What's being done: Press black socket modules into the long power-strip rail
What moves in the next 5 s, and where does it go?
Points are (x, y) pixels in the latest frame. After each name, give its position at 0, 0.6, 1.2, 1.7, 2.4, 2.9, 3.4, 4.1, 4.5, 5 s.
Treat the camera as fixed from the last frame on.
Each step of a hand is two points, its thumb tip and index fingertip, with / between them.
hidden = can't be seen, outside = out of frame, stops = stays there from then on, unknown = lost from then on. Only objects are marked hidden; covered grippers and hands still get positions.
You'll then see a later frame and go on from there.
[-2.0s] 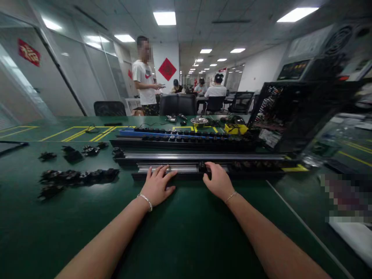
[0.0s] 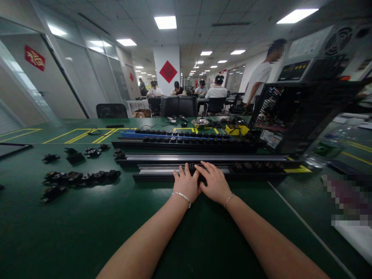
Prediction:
black socket module: (192, 167) (190, 168) (185, 167) (177, 167) (166, 167) (157, 167) (149, 167) (139, 167) (135, 168) (130, 168)
left hand: (200, 185)/(198, 168) (198, 184)/(197, 168) (192, 185)/(191, 168) unknown
right hand: (203, 182)/(196, 167) (207, 181)/(203, 164) stops

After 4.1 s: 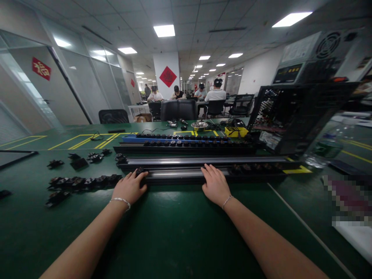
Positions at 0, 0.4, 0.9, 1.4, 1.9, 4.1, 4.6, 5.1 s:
black socket module: (139, 171) (136, 172) (131, 172) (113, 179) stops
black socket module: hidden hidden hidden hidden (237, 168) (229, 168) (227, 172) (217, 169)
left hand: (146, 185)/(146, 172) (142, 184)/(142, 173) (139, 184)/(137, 173) (124, 183)/(120, 176) (158, 189)/(160, 174) unknown

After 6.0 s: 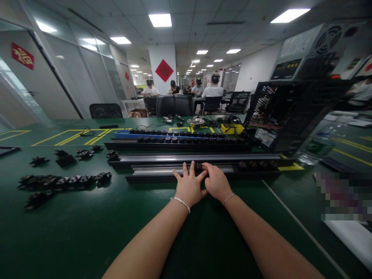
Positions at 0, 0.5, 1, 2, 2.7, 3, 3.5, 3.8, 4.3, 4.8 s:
black socket module: (199, 167) (197, 167) (189, 167) (166, 167) (152, 168) (146, 168) (136, 168) (133, 168) (124, 169) (115, 177)
left hand: (210, 190)/(207, 170) (207, 187)/(204, 170) (197, 188)/(196, 170) (173, 188)/(173, 169) unknown

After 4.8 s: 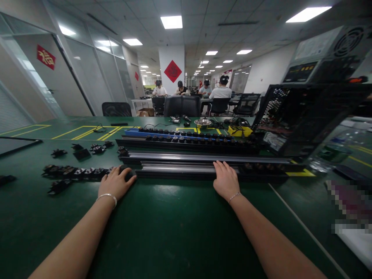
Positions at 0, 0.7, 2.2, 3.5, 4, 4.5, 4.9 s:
black socket module: hidden hidden (233, 166) (215, 168) (209, 168) (204, 167) (201, 167)
left hand: (136, 176)/(132, 170) (183, 178)/(181, 165) (183, 181)/(184, 168) (183, 180)/(184, 168) (184, 181)/(184, 168) (183, 181)/(184, 168) (190, 185)/(192, 171)
right hand: (219, 176)/(214, 163) (220, 177)/(215, 163) (233, 170)/(234, 161) (220, 174)/(214, 164) (216, 177)/(209, 164) (212, 179)/(204, 164) (209, 182)/(201, 163)

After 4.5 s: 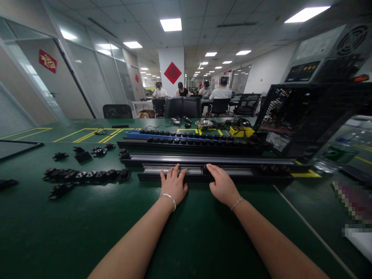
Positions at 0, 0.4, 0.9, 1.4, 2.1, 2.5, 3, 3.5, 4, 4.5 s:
black socket module: (206, 169) (203, 169) (197, 168) (196, 168) (186, 167) (181, 166) (175, 166) (165, 166) (155, 166) (147, 166)
left hand: (186, 183)/(186, 170) (192, 188)/(195, 173) (202, 189)/(203, 169) (201, 188)/(203, 171) (189, 186)/(192, 170) (183, 186)/(187, 170) (176, 186)/(180, 170) unknown

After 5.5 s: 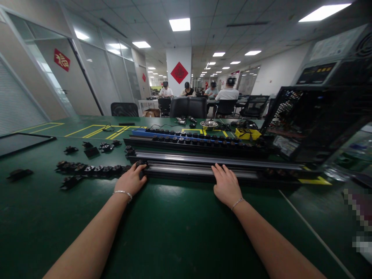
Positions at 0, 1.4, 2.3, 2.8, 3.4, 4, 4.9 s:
black socket module: (142, 164) (130, 169) hidden hidden hidden hidden hidden
black socket module: hidden hidden hidden (251, 172) (247, 171) (244, 171) (239, 171)
left hand: (145, 175)/(146, 165) (137, 173)/(136, 170) (164, 179)/(163, 166) (162, 180)/(163, 168) stops

